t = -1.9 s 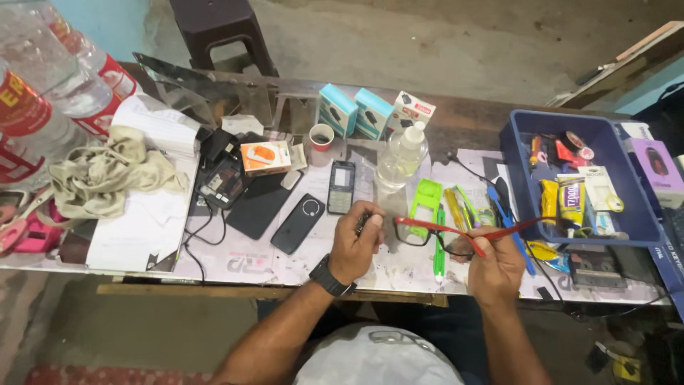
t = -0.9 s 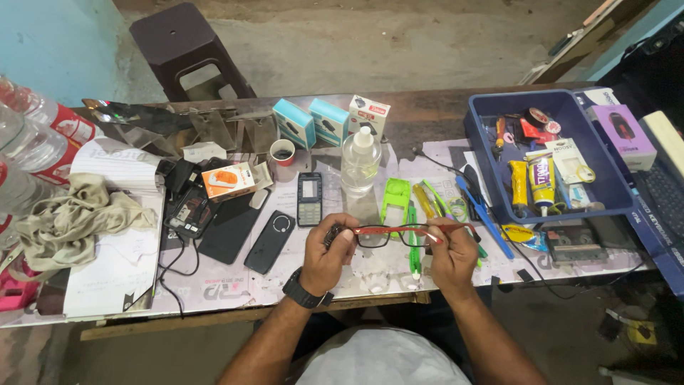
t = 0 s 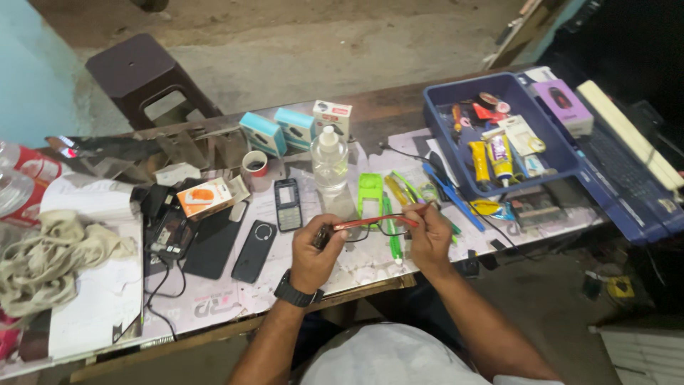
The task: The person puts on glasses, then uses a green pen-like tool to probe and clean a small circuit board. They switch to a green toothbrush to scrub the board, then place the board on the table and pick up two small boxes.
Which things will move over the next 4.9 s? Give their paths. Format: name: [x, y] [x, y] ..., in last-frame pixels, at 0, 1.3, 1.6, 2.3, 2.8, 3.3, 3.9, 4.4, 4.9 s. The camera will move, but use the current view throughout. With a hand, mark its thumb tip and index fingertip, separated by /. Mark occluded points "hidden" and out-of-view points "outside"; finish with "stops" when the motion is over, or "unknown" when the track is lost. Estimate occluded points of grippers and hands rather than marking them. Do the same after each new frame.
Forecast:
red and black eyeglasses: [373, 225] [372, 217] [374, 213] [373, 210] [373, 213] [374, 212] [372, 213] [369, 222] [369, 219]
small circuit board: [322, 236] [321, 222] [323, 217] [323, 214] [322, 219] [323, 217] [323, 216] [318, 227] [318, 224]
left hand: [345, 233]/[342, 226] [338, 213]/[338, 210] [341, 207]/[340, 206] [340, 204]/[341, 204] [338, 208]/[338, 208] [340, 206]/[340, 205] [340, 206]/[339, 205] [337, 216]/[336, 213] [338, 213]/[336, 211]

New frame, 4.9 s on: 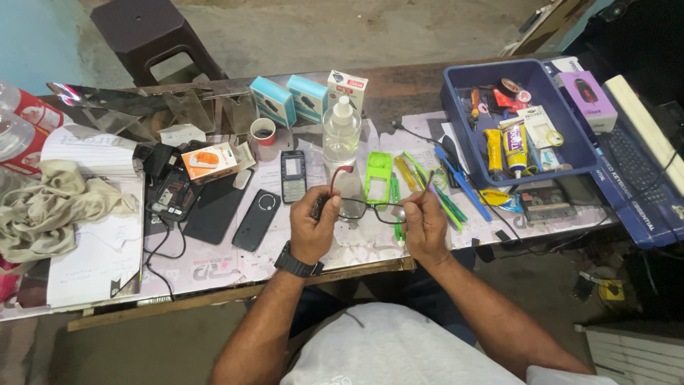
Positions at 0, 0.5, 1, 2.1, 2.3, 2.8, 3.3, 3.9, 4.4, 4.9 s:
red and black eyeglasses: [371, 207] [375, 206] [373, 206] [376, 193] [374, 192] [372, 191] [372, 193] [368, 197] stops
left hand: [339, 198]/[337, 196] [341, 195]/[340, 194] [338, 197]/[339, 194] [339, 191]/[340, 181] [340, 188]/[340, 182] [339, 186]/[337, 181] [339, 186]/[338, 181] [335, 188]/[333, 183] stops
right hand: [408, 200]/[405, 201] [415, 197]/[411, 196] [410, 203]/[410, 200] [415, 199]/[415, 190] [413, 197]/[413, 188] [412, 194]/[412, 186] [412, 193]/[411, 185] [403, 203]/[404, 193] [406, 210]/[406, 201] [407, 208]/[408, 198]

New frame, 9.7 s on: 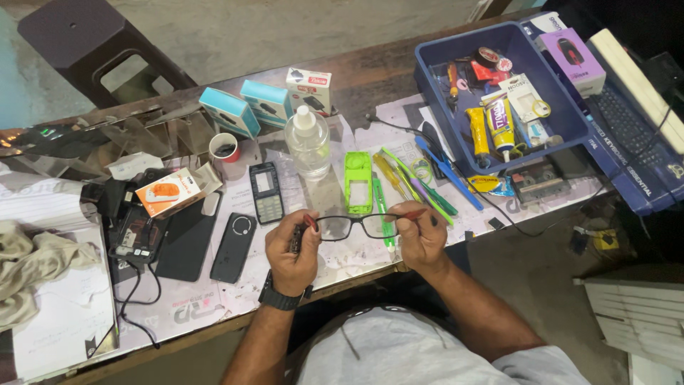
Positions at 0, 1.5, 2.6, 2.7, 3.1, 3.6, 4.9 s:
right hand: [401, 220]/[397, 213] [399, 217]/[397, 206] [404, 217]/[402, 205] [403, 215]/[401, 204] [404, 213]/[402, 200] [400, 220]/[397, 206] [408, 176]/[409, 165]

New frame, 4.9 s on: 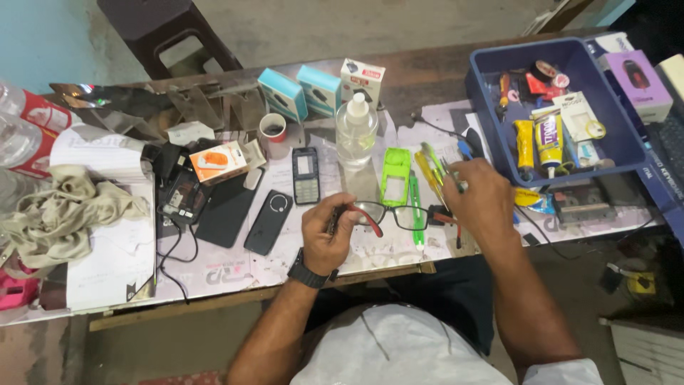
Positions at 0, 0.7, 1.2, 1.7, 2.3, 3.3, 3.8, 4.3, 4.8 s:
red and black eyeglasses: [389, 212] [387, 211] [395, 206] [395, 211] [395, 211] outside [445, 384] outside [519, 364]
right hand: [445, 178]/[449, 168] [424, 217]/[424, 208] [440, 208]/[435, 198] [443, 208]/[438, 196] [442, 207]/[437, 198] outside/[468, 349] [492, 367]/[517, 352] outside/[542, 370] [549, 365]/[565, 337]

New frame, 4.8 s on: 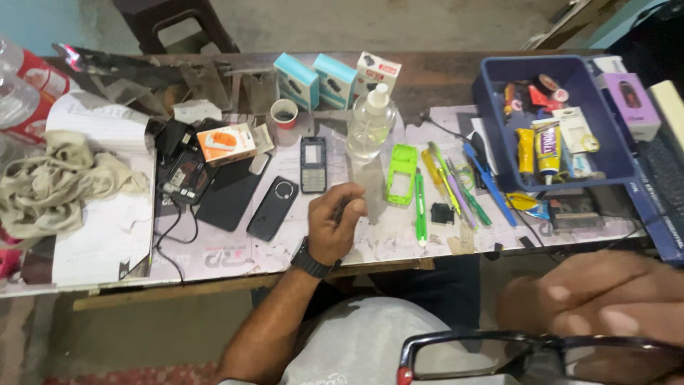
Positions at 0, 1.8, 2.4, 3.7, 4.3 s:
small circuit board: [340, 211] hidden [359, 219] [352, 231] [351, 231]
green pen-like tool: [420, 207] [420, 207] [420, 203] hidden [358, 273]
left hand: [361, 201]/[361, 190] [352, 339]/[365, 312] [360, 195]/[384, 204] [364, 231]/[383, 218] [364, 231]/[380, 215]
right hand: [574, 349]/[592, 322] [517, 357]/[530, 334] [411, 209]/[418, 185] [512, 368]/[508, 361] [435, 321]/[371, 294]

